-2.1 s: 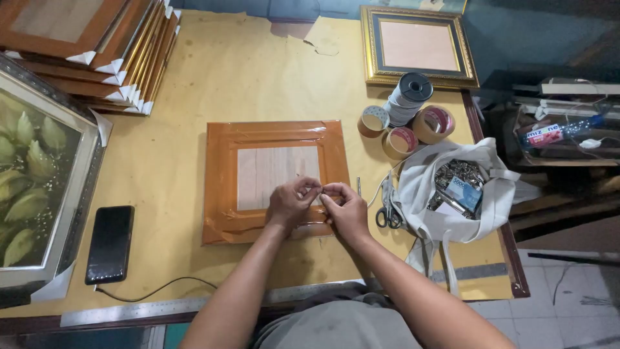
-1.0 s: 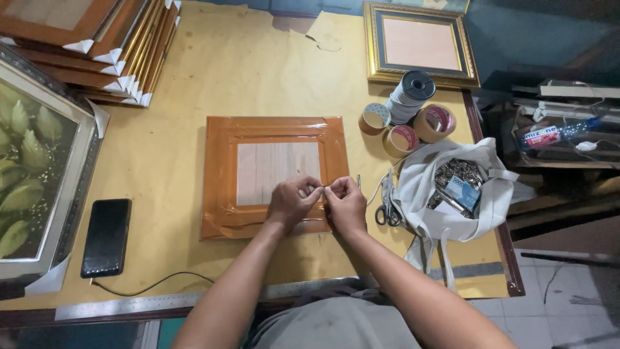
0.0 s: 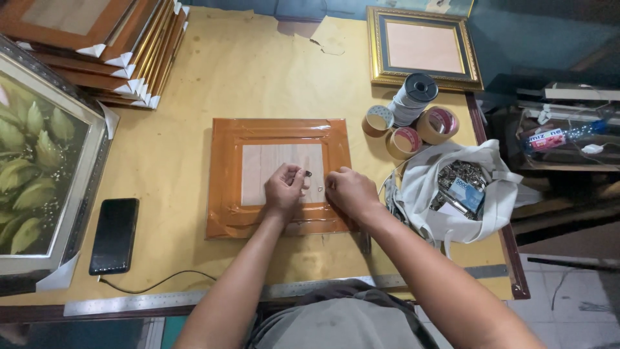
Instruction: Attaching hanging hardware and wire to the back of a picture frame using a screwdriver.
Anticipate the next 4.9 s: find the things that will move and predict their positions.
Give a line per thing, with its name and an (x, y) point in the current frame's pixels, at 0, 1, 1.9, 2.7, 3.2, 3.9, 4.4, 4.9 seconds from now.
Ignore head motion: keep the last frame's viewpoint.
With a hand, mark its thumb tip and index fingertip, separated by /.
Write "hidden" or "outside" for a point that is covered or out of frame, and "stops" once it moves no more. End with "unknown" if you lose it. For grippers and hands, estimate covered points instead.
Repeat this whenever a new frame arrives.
small metal hanger clip: (308, 174) (316, 177) (320, 181) stops
left hand: (302, 172)/(304, 171) (314, 174)/(312, 172) (316, 178)/(317, 178) (317, 178)/(317, 177) (319, 180)/(319, 178) stops
right hand: (328, 187)/(331, 188) (324, 182)/(324, 173) (325, 185)/(325, 178) (323, 186)/(326, 178) (321, 187)/(329, 177) (323, 184)/(325, 177) (321, 187)/(322, 180) (324, 186)/(328, 182)

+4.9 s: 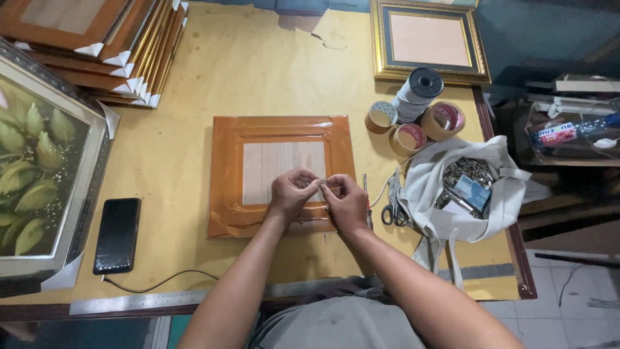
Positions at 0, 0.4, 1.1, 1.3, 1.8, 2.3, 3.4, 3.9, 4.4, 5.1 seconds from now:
left hand: (321, 182)/(318, 179) (316, 185)/(315, 180) (315, 187)/(315, 183) (318, 184)/(318, 181) (313, 177)/(311, 175) (310, 175)/(308, 173) (318, 179)/(319, 173) stops
right hand: (324, 186)/(329, 182) (321, 187)/(323, 182) (318, 190)/(319, 185) (322, 186)/(323, 181) (337, 180)/(350, 157) (325, 188)/(322, 188) (325, 182)/(325, 175) (330, 177)/(330, 170) (320, 171)/(324, 175) (334, 174)/(338, 172)

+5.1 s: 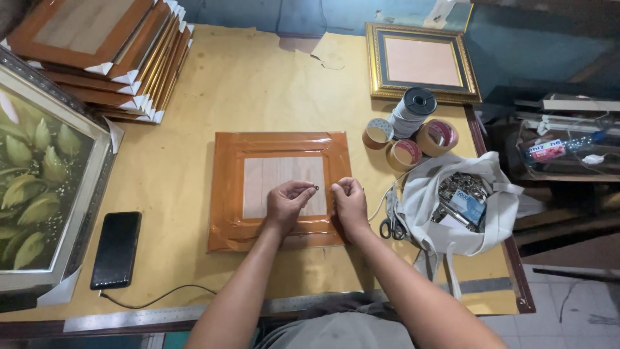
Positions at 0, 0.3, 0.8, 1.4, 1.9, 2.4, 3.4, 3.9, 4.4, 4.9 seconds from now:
small metal hanger clip: (316, 187) (321, 192) (322, 192) (323, 194) (318, 194) (318, 195) (319, 192) (320, 196) stops
left hand: (315, 190)/(312, 184) (319, 195)/(319, 189) (319, 195)/(322, 189) (318, 196)/(322, 191) (317, 197)/(318, 192) (314, 196)/(315, 193) (317, 194)/(316, 189) (316, 197)/(321, 192) stops
right hand: (333, 187)/(337, 185) (329, 197)/(327, 187) (327, 196)/(327, 189) (326, 199)/(326, 192) (325, 200)/(325, 193) (322, 201)/(322, 192) (327, 196)/(323, 190) (328, 199)/(324, 199) (339, 190)/(337, 186) (474, 200)/(467, 187)

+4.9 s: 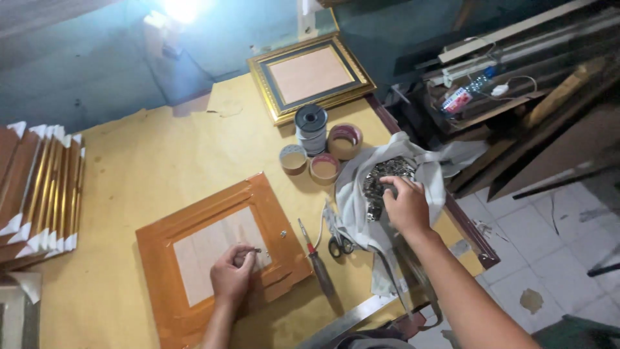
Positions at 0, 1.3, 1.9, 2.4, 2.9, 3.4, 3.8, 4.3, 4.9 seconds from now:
small metal hanger clip: (257, 250) (261, 238) (261, 238) (262, 237) (260, 238) (260, 237) (261, 237) (260, 238) (269, 243)
left hand: (252, 255)/(254, 251) (258, 241)/(256, 239) (258, 241)/(257, 239) (258, 240)/(258, 238) (257, 241)/(255, 239) (257, 241)/(256, 238) (257, 242)/(257, 238) (257, 242)/(256, 238) (269, 244)/(266, 239)
right hand: (391, 192)/(381, 182) (420, 185)/(402, 190) (405, 172)/(417, 194) (412, 179)/(401, 180) (409, 178)/(408, 181) (404, 177)/(400, 178) (409, 167)/(410, 170) (385, 180)/(382, 176) (285, 239)/(280, 234)

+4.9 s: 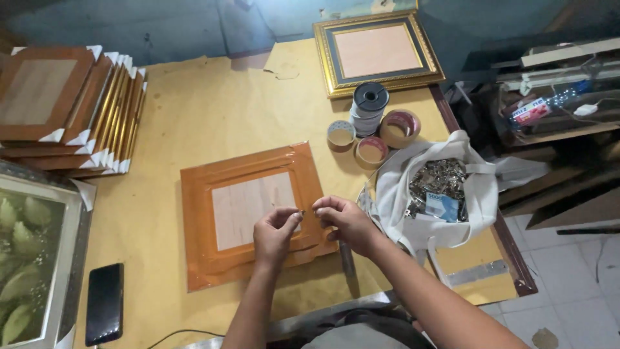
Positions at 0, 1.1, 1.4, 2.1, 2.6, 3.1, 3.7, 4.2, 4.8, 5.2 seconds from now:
small metal hanger clip: (301, 213) (316, 218) (320, 222) (287, 233) (273, 231) (277, 229) (288, 215) (291, 211) stops
left hand: (302, 215)/(299, 209) (314, 222)/(314, 213) (319, 224)/(320, 214) (282, 238)/(282, 231) (272, 237)/(270, 231) (275, 235)/(273, 231) (285, 218)/(284, 216) (289, 213)/(287, 212) stops
right hand: (318, 213)/(314, 208) (322, 222)/(323, 211) (326, 227)/(326, 213) (313, 228)/(309, 222) (299, 224)/(295, 222) (338, 207)/(336, 200) (482, 190)/(470, 182) (452, 183)/(451, 184) (454, 179)/(448, 183) (449, 168)/(448, 171)

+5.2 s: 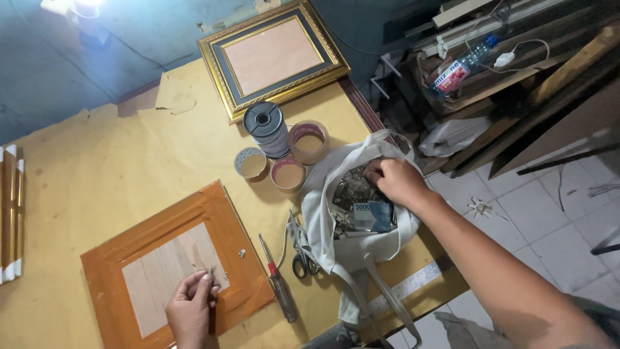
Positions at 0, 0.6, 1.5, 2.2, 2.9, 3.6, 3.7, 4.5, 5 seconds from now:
small metal hanger clip: (211, 270) (211, 272) (208, 280) (159, 305) (154, 325) (156, 316) (160, 313) (166, 318) (170, 317)
small metal hanger ring: hidden hidden (259, 249) (168, 297) (161, 324) (160, 319) (164, 316) (169, 322) (176, 320)
left hand: (207, 275)/(208, 273) (207, 276)/(207, 274) (206, 284)/(206, 281) (151, 314)/(152, 305) (145, 337)/(149, 324) (156, 325)/(161, 307) (154, 328)/(159, 311) (150, 335)/(158, 315) (157, 324)/(164, 312)
right hand: (368, 175)/(370, 176) (381, 185)/(376, 188) (259, 252)/(259, 244) (165, 305)/(169, 291) (162, 334)/(167, 316) (158, 335)/(153, 317) (174, 328)/(165, 305) (175, 319)/(176, 309) (179, 323)/(181, 310)

